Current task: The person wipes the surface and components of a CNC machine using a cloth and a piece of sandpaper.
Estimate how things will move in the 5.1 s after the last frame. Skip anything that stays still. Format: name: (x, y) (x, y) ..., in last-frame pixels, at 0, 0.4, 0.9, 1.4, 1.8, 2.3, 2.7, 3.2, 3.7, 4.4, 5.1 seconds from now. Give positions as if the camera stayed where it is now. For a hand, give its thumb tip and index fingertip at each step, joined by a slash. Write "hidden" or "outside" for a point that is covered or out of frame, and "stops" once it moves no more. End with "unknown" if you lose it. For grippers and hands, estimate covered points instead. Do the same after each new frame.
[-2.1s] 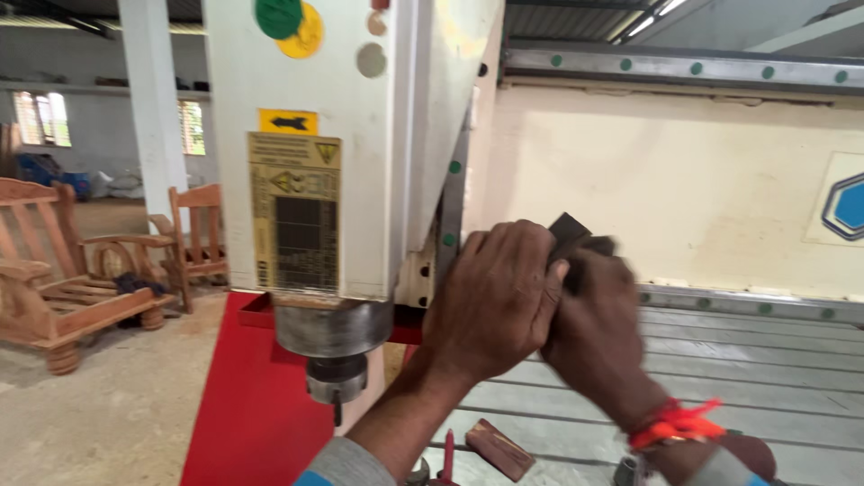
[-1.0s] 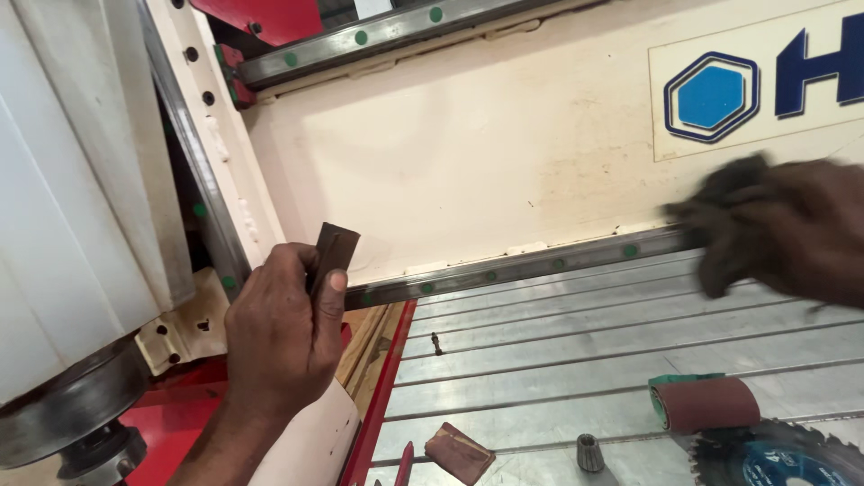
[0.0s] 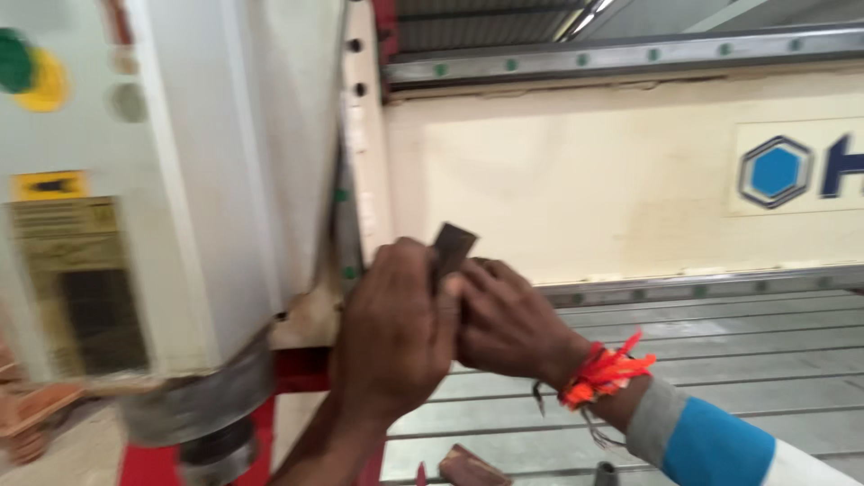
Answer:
dark olive cloth rag: (612, 287) (539, 291) (846, 287) outside (709, 437) outside stops
folded dark sandpaper strip: (451, 248) (443, 244) (437, 248) (441, 247) (450, 252) (469, 296) (516, 351) (624, 317) (628, 310) (565, 309) (535, 311)
left hand: (455, 274)/(436, 267) (447, 270)/(423, 266) (442, 270)/(413, 274) (441, 271)/(418, 275) (448, 274)/(430, 272) (470, 314)/(448, 306) (481, 345)/(470, 316) (431, 289)/(432, 262) (423, 337)/(425, 310) (426, 341)/(425, 328) (420, 343)/(420, 327)
right hand: (453, 329)/(446, 311) (545, 309)/(552, 286) (851, 337)/(847, 268) outside outside (554, 336)/(525, 347) (541, 325)/(506, 322) (623, 291)/(623, 278) (629, 305)/(648, 287) (555, 321)/(559, 302) (562, 311)/(560, 310)

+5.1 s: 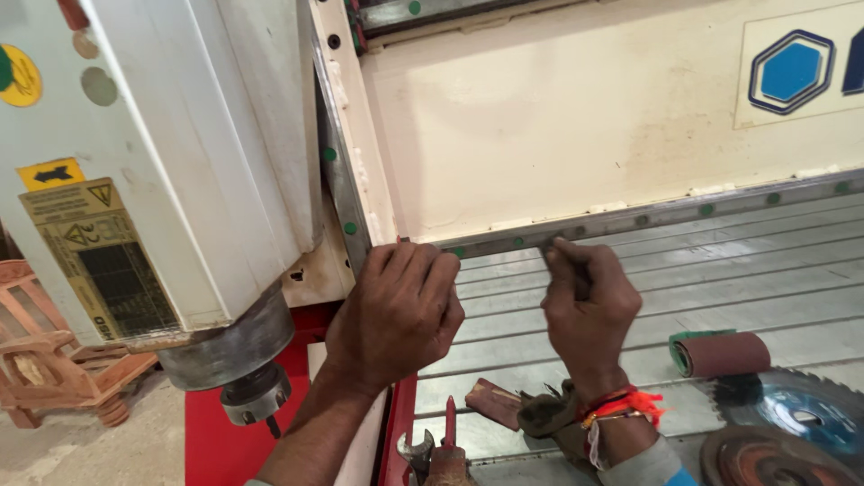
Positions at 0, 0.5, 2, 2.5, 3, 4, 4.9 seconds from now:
folded dark sandpaper strip: (553, 252) (629, 229) (544, 225) (564, 218) (587, 214) (489, 243) (419, 244)
left hand: (444, 289)/(442, 274) (418, 286)/(430, 251) (402, 273)/(407, 242) (391, 290)/(376, 237) (382, 287)/(359, 237) (400, 292)/(373, 244) (387, 291)/(362, 242)
right hand: (580, 249)/(578, 249) (606, 228)/(602, 241) (535, 232)/(540, 228) (548, 227)/(560, 226) (567, 220)/(583, 225) (478, 242)/(481, 226) (424, 237)/(444, 229)

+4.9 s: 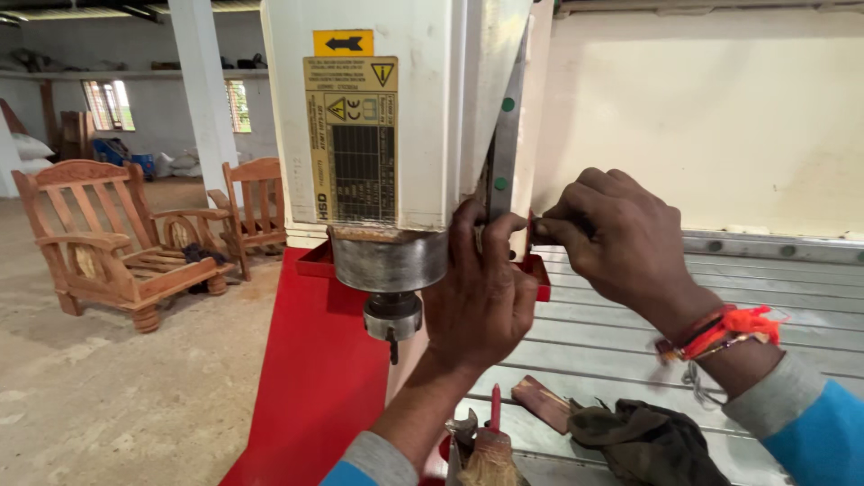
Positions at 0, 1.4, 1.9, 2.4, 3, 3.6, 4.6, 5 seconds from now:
folded dark sandpaper strip: (547, 231) (547, 230) (574, 237) (547, 231) (629, 243) (550, 235) (604, 261) (573, 247)
left hand: (513, 268)/(509, 214) (513, 272)/(507, 222) (516, 270)/(513, 223) (512, 270)/(515, 229) (516, 271)/(517, 231) (507, 278)/(512, 237) (512, 283)/(518, 243) (507, 287)/(513, 243)
right hand: (555, 225)/(577, 222) (547, 229)/(564, 228) (566, 236)/(584, 235) (544, 230)/(545, 218) (602, 249)/(610, 241) (561, 235)/(588, 226) (586, 260)/(622, 250) (569, 245)/(599, 241)

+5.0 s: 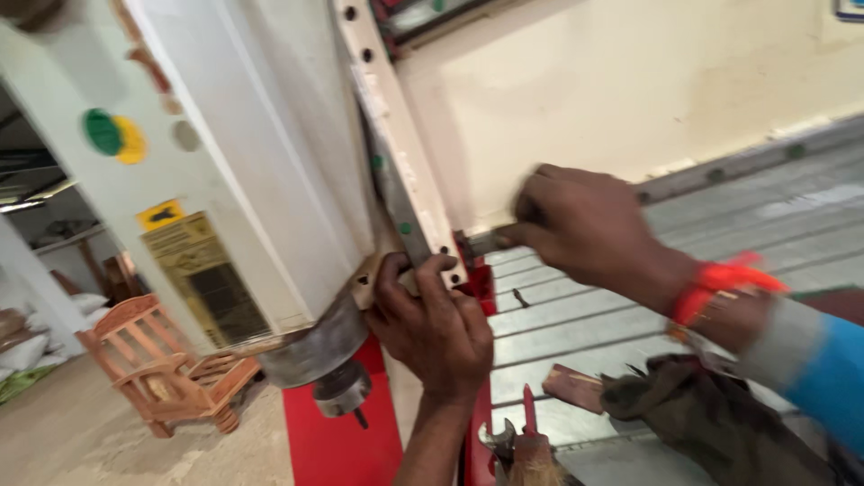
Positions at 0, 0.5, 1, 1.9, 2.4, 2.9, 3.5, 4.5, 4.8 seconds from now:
folded dark sandpaper strip: (505, 236) (473, 237) (500, 232) (545, 209) (653, 185) (503, 224) (515, 224) outside outside
left hand: (456, 297)/(443, 258) (454, 295)/(442, 260) (442, 295)/(430, 257) (440, 285)/(426, 246) (450, 289)/(441, 255) (427, 288)/(416, 254) (438, 287)/(426, 247) (526, 271)/(514, 207) (524, 275)/(513, 209)
right hand: (500, 236)/(526, 222) (479, 232)/(503, 219) (495, 237)/(524, 221) (521, 227)/(552, 207) (649, 199)/(683, 183) (496, 235)/(526, 216) (507, 229)/(540, 210) outside outside

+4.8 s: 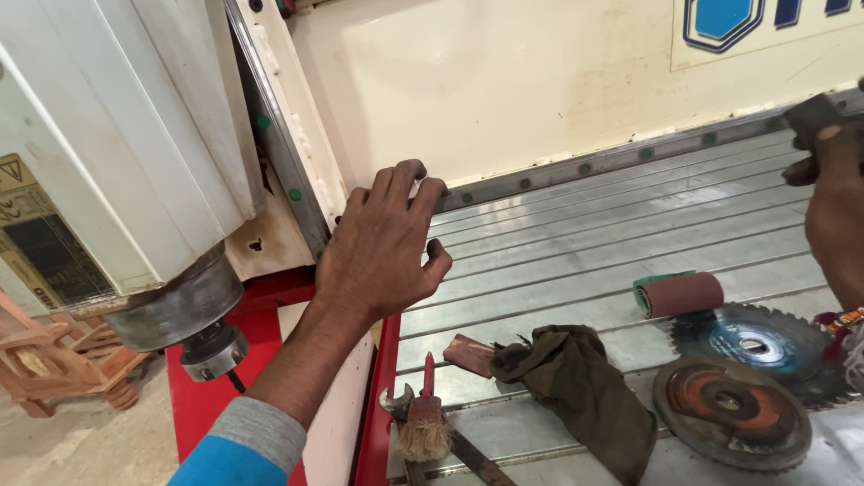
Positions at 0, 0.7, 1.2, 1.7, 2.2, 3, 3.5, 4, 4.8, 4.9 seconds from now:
folded dark sandpaper strip: (813, 119) hidden hidden (647, 169) (630, 171) (467, 213) (456, 208) (429, 214) stops
left hand: (435, 252)/(427, 187) (432, 249)/(428, 186) (438, 249)/(434, 181) (434, 255)/(430, 183) (427, 252)/(430, 170) (417, 247)/(422, 174) (407, 237)/(418, 164) (400, 234)/(411, 156) (371, 220)/(365, 158) (358, 218)/(347, 155)
right hand: (828, 129)/(800, 124) (782, 138)/(761, 148) (752, 142)/(741, 162) (660, 150)/(646, 164) (638, 151)/(621, 168) (487, 208)/(476, 212) (468, 200)/(453, 212) (437, 213)/(425, 224) (436, 205)/(429, 214) (432, 205)/(426, 221)

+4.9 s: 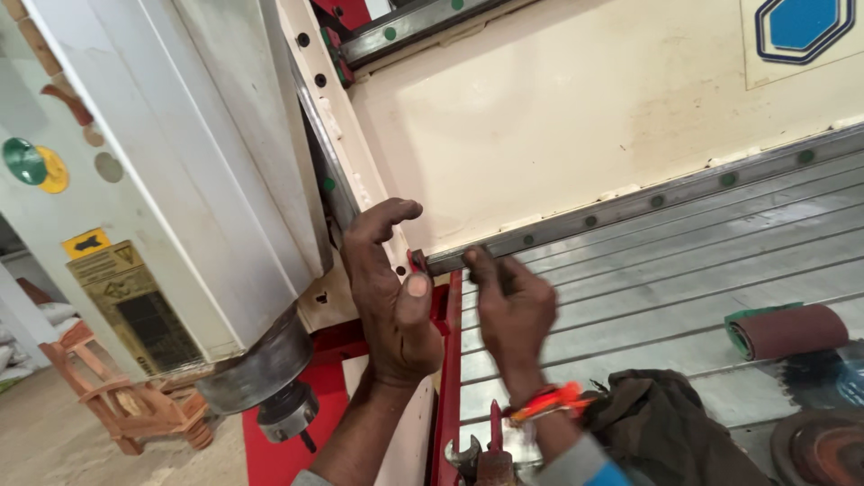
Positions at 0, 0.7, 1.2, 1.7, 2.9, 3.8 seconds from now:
folded dark sandpaper strip: (483, 263) (491, 259) (483, 253) (474, 261) (688, 210) (675, 194)
left hand: (427, 275)/(411, 209) (421, 265)/(407, 205) (424, 265)/(412, 204) (425, 267)/(408, 207) (440, 266)/(422, 204) (492, 270)/(464, 244)
right hand: (491, 249)/(485, 265) (496, 245)/(491, 259) (483, 245)/(478, 260) (476, 250)/(479, 271) (680, 199)/(661, 231) (697, 182)/(667, 214)

